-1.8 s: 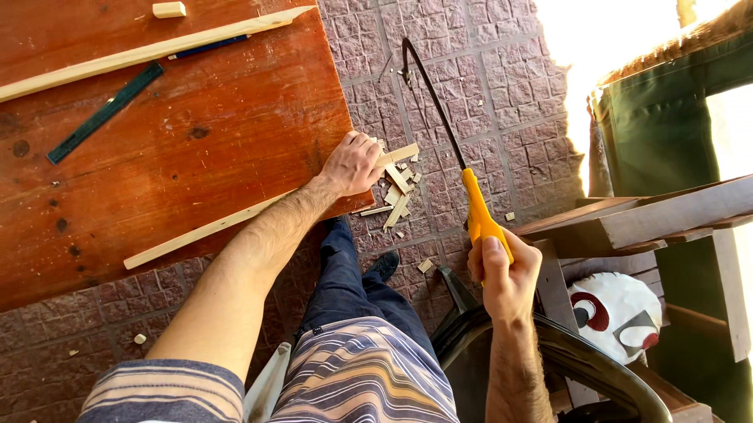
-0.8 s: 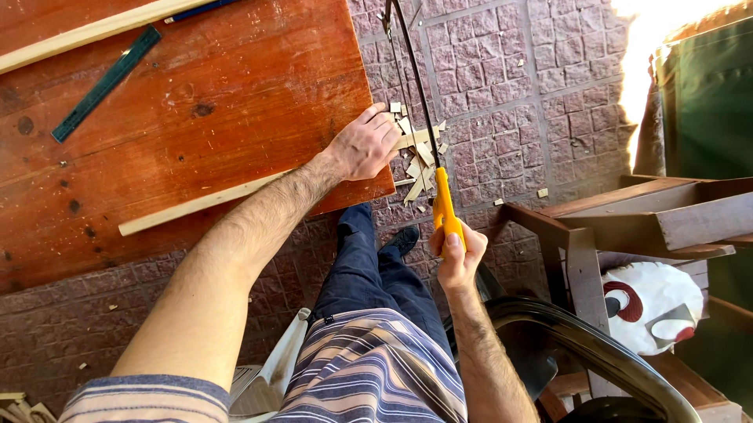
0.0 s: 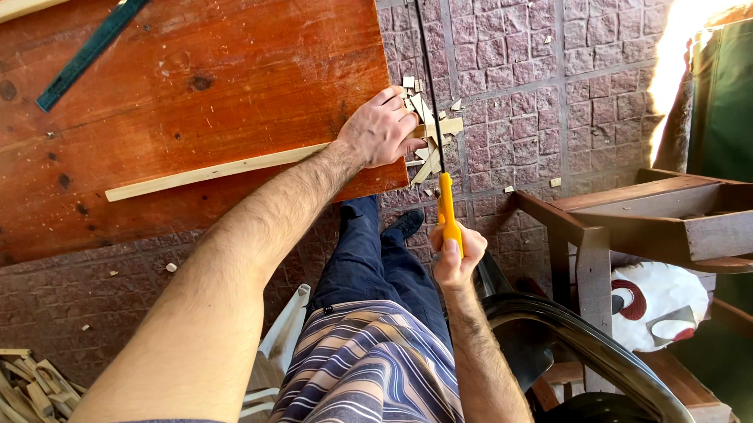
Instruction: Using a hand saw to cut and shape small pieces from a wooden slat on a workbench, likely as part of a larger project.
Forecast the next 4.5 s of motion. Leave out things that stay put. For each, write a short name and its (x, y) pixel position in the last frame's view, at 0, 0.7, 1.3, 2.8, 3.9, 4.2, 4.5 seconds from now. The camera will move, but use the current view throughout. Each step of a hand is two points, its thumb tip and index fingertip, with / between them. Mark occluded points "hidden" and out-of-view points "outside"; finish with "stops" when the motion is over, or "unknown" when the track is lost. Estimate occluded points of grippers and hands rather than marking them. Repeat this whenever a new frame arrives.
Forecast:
hacksaw with yellow handle: (440, 150) (448, 138) (450, 148) (446, 117) (452, 176) (442, 114) (450, 140)
right hand: (450, 239)/(435, 250) (455, 227)/(436, 241) (456, 239)/(435, 250) (456, 204)/(434, 223) (459, 269)/(443, 285) (451, 202)/(432, 224) (459, 232)/(438, 254)

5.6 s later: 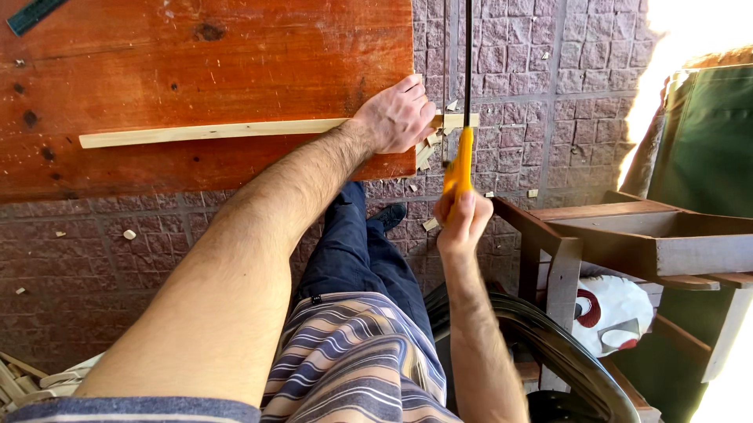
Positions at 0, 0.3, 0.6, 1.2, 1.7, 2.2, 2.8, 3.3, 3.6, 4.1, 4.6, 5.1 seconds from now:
hacksaw with yellow handle: (467, 103) (461, 142) (462, 182) (461, 147) (459, 148) (462, 128) (469, 97) (465, 99) (453, 183) (458, 189) stops
right hand: (470, 192)/(442, 220) (460, 229)/(438, 252) (465, 263)/(435, 280) (462, 238)/(434, 257) (459, 237)/(434, 255) (461, 219)/(438, 241) (464, 188)/(438, 208) (461, 189)/(438, 209) (453, 271)/(433, 283) (458, 277)/(438, 291) (458, 276)/(433, 294) (465, 282)/(436, 297)

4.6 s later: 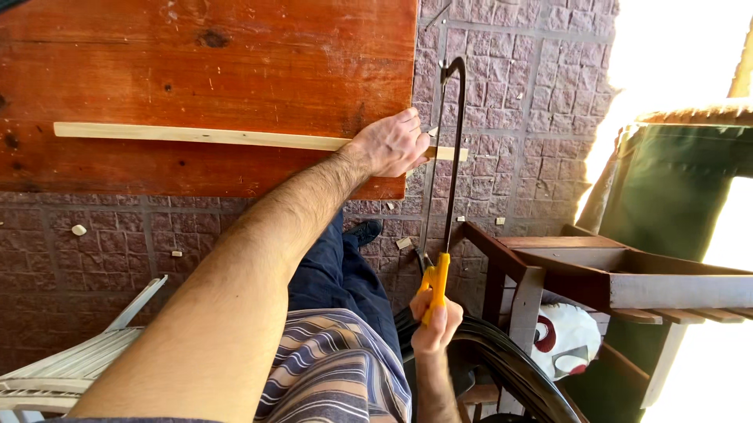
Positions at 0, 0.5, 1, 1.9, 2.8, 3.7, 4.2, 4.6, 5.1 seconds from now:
hacksaw with yellow handle: (449, 220) (451, 222) (449, 203) (450, 198) (476, 127) (468, 188) (481, 193) (477, 169) (471, 184)
right hand: (442, 303)/(415, 318) (448, 309)/(418, 321) (439, 288)/(416, 303) (448, 286)/(416, 314) (494, 186)/(467, 193) (481, 274)/(476, 294) (504, 279)/(486, 292) (496, 243)/(479, 259) (488, 269)/(460, 280)

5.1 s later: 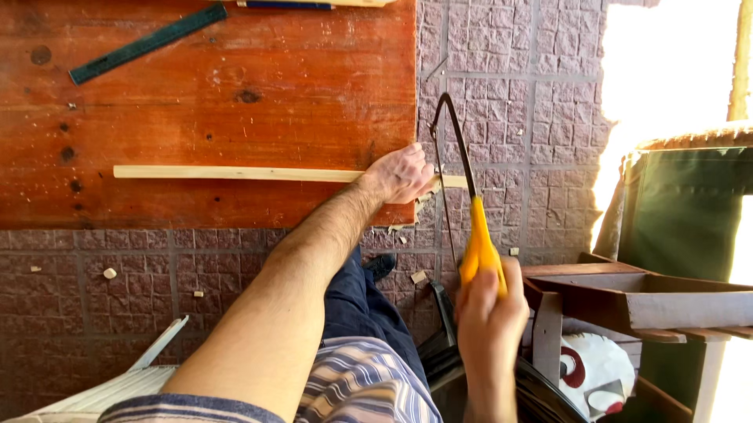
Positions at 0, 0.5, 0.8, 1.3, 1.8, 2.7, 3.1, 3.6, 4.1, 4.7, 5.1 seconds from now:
hacksaw with yellow handle: (474, 195) (467, 210) (464, 153) (457, 139) (460, 136) (461, 169) (457, 224) (454, 227) (456, 237) (461, 170) (454, 221)
right hand: (495, 270)/(471, 284) (490, 290)/(479, 306) (472, 211)/(462, 220) (452, 196)/(450, 202) (459, 196)/(451, 203) (458, 242)/(445, 242) (449, 310)/(441, 307) (446, 313)/(439, 315) (452, 330)/(435, 322) (450, 262)/(439, 256) (445, 312)/(432, 304)

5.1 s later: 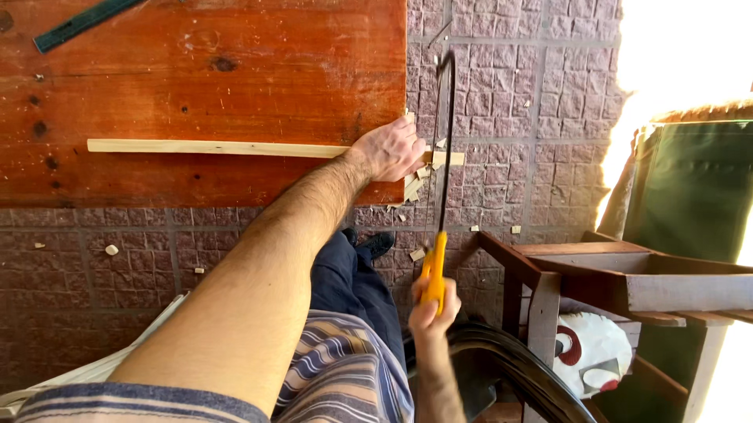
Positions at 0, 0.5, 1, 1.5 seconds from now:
hacksaw with yellow handle: (445, 206) (438, 227) (444, 217) (449, 225)
right hand: (432, 300)/(420, 290) (423, 325)/(415, 313) (432, 312)/(423, 309) (443, 321)/(428, 319)

